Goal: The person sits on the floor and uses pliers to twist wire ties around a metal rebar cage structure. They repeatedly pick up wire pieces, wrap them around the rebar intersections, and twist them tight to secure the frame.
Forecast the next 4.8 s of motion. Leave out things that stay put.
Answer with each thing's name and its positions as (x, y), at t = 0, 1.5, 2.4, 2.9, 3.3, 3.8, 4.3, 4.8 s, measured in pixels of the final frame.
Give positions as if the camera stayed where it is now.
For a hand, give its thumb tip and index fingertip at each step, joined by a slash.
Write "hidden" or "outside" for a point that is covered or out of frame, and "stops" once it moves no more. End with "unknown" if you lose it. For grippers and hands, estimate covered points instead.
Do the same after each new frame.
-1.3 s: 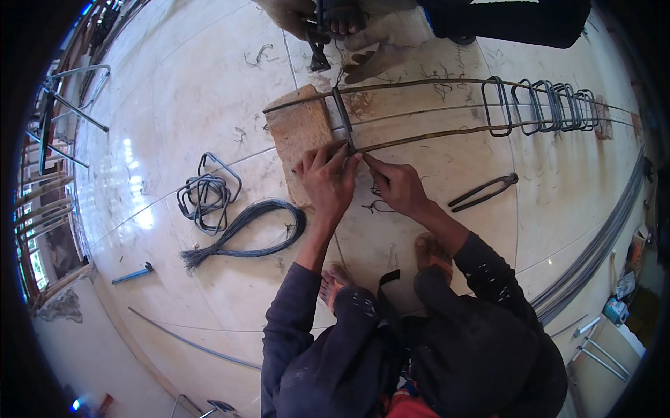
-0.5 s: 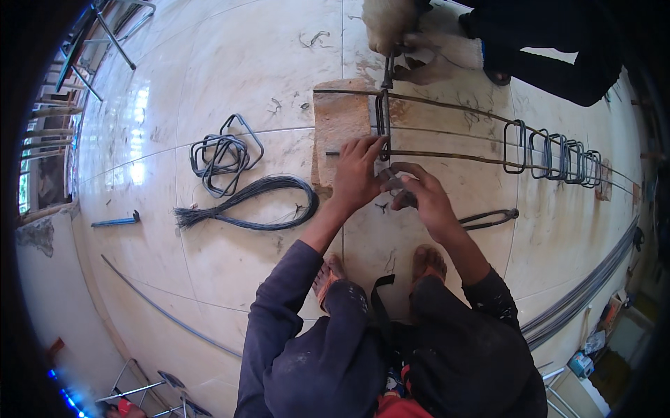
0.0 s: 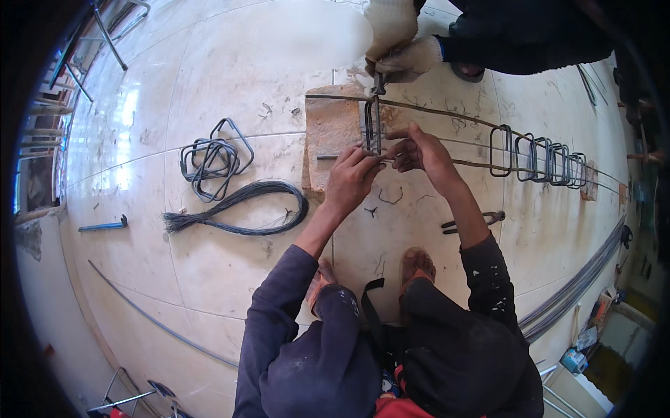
long black pincer pliers: (481, 220) (481, 220) (471, 222) (451, 236) (412, 209) (408, 208) (408, 212) (408, 214)
thin zigzag-bent tie wire: (388, 160) (407, 180) (402, 202) (401, 215) (391, 215) (389, 215) (389, 221) (397, 212)
left hand: (382, 168)/(381, 159) (358, 180)/(358, 173) (366, 168)/(385, 173) (392, 195)/(383, 178) (386, 197)/(381, 179) (385, 199)/(383, 180) (385, 202)/(382, 185) (400, 174)/(419, 188)
right hand: (402, 133)/(393, 141) (379, 164)/(372, 169) (466, 209)/(496, 217) (456, 233)/(441, 219) (415, 219)/(410, 199) (412, 215)/(406, 195) (409, 217)/(401, 207) (412, 212)/(406, 223)

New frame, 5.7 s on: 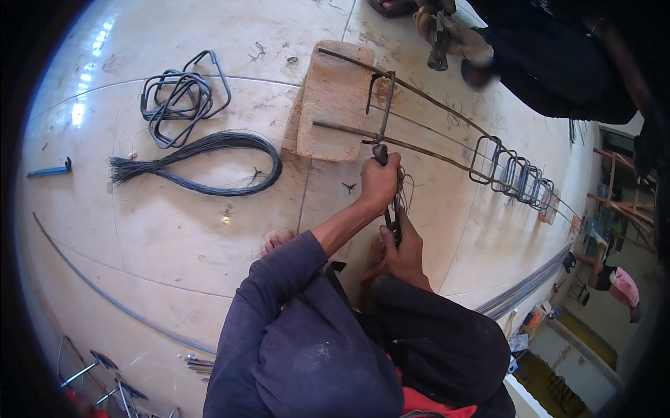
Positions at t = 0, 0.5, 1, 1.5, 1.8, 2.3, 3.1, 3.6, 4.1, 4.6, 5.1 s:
thin zigzag-bent tie wire: (405, 188) (398, 189) (386, 182) (374, 174) (367, 170) (356, 175) (334, 183) (337, 189) (340, 194) hidden hidden
left hand: (398, 154)/(396, 172) (391, 153)/(388, 172) (409, 161)/(397, 167) (402, 168)/(395, 177) (396, 162)/(387, 169) (395, 175)/(375, 156) (307, 162)/(310, 150) (269, 271)/(277, 239) (315, 181)/(336, 201) (395, 148)/(393, 166) (397, 148)/(391, 168)
right hand: (384, 229)/(396, 209) (380, 220)/(378, 203) (403, 213)/(381, 234) (385, 230)/(394, 217) (377, 215)/(381, 199) (392, 213)/(374, 210) (406, 212)/(379, 227) (393, 224)/(382, 217) (396, 221)/(380, 216) (399, 218)/(387, 233) (402, 227)/(407, 209)

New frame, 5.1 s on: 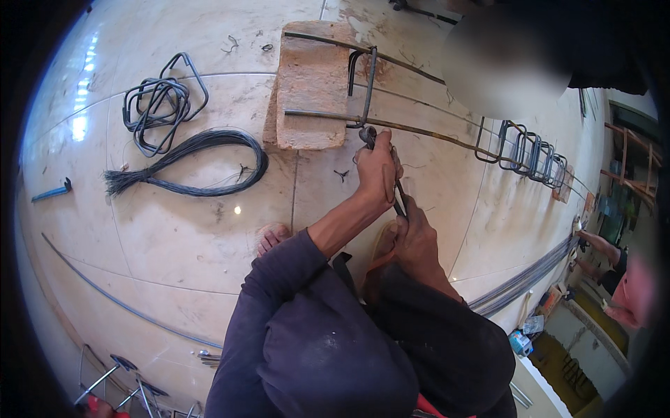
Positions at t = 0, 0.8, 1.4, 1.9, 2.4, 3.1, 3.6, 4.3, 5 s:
thin zigzag-bent tie wire: hidden (421, 184) (381, 198) (392, 208) (368, 190) (420, 187) (416, 144) (347, 160) (403, 149)
left hand: (389, 130)/(385, 152) (400, 141)/(393, 155) (388, 162)/(382, 157) (397, 147)/(408, 162) (376, 140)/(385, 158) (386, 136)/(394, 153) (395, 142)/(408, 148) (394, 162)/(382, 153) (293, 157)/(308, 145)
right hand: (401, 215)/(407, 195) (395, 226)/(401, 212) (415, 210)/(395, 237) (408, 222)/(425, 197) (428, 202)/(399, 220) (404, 220)/(408, 205) (411, 217)/(399, 210) (403, 216)/(407, 201) (417, 202)/(391, 211)

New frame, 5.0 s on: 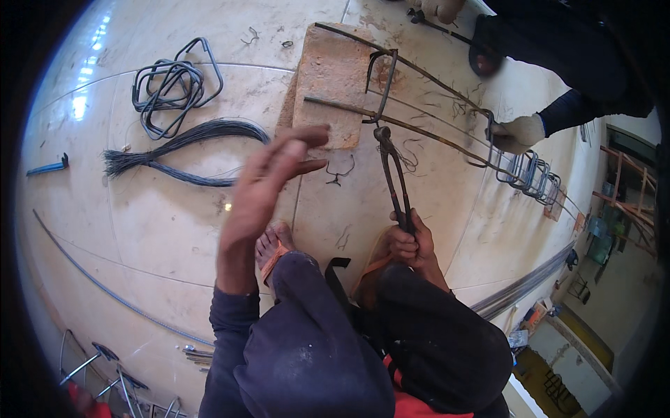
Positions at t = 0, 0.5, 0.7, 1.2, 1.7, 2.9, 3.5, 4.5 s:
long black pincer pliers: (395, 178) (392, 186) (396, 180) (388, 181) (406, 180) (393, 187) (383, 190) (396, 187)
thin zigzag-bent tie wire: (405, 157) hidden hidden hidden hidden (417, 142) (384, 156) (385, 154)
left hand: (307, 154)/(319, 145) (394, 153)/(404, 165) (398, 150)/(405, 165) (407, 171)/(377, 149) (401, 170)/(384, 158) (363, 164)/(370, 168) (374, 181)/(355, 150) (394, 174)/(371, 153)
right hand: (415, 208)/(390, 216) (407, 216)/(388, 214) (399, 223)/(410, 202) (405, 221)/(388, 230) (409, 221)/(421, 200) (407, 221)/(384, 223) (398, 214)/(385, 222) (406, 218)/(389, 219)

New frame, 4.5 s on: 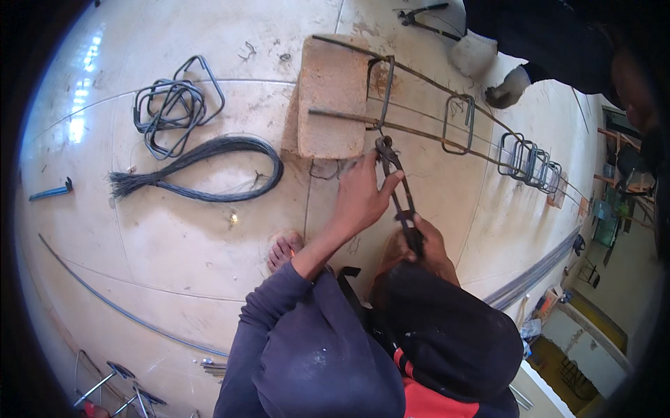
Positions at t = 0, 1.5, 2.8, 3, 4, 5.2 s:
long black pincer pliers: (400, 189) (389, 191) (397, 187) (397, 196) (371, 186) (375, 191)
left hand: (398, 176)/(374, 158) (361, 180)/(361, 162) (377, 164)/(378, 149) (377, 162)/(391, 153) (389, 131)/(394, 120) (359, 179)/(359, 158)
right hand: (412, 217)/(396, 220) (408, 218)/(392, 230) (402, 235)/(403, 224) (394, 237)/(399, 227) (368, 231)/(376, 221) (367, 238)/(373, 219)

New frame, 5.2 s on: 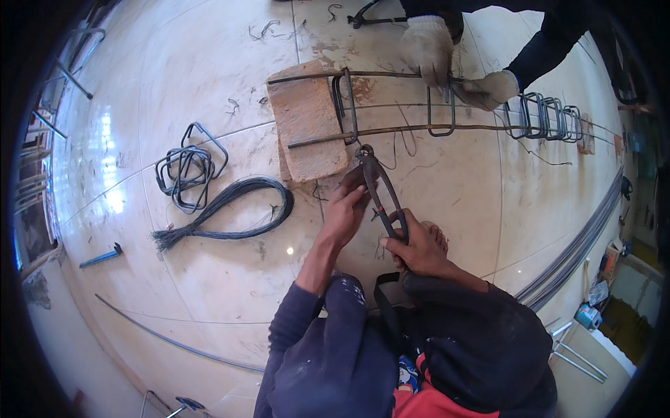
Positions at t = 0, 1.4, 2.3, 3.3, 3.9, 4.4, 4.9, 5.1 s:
long black pincer pliers: (384, 193) (394, 194) (399, 191) (397, 212) (443, 241) (427, 229) (412, 219) (422, 220)
thin zigzag-bent tie wire: (393, 149) (382, 169) (388, 168) (381, 186) (442, 216) (413, 207) (389, 201) (402, 203)
left hand: (365, 186)/(363, 166) (393, 186)/(374, 173) (384, 193)/(367, 172) (376, 200)/(369, 193) (422, 219)/(421, 199) (387, 207)/(387, 197) (369, 200)/(373, 193) (380, 202)/(382, 196)
right hand: (384, 240)/(389, 221) (410, 214)/(402, 224) (417, 211)/(402, 225) (416, 244)/(409, 231) (455, 275)/(457, 252) (447, 266)/(435, 243) (444, 251)/(430, 238) (449, 250)/(443, 246)

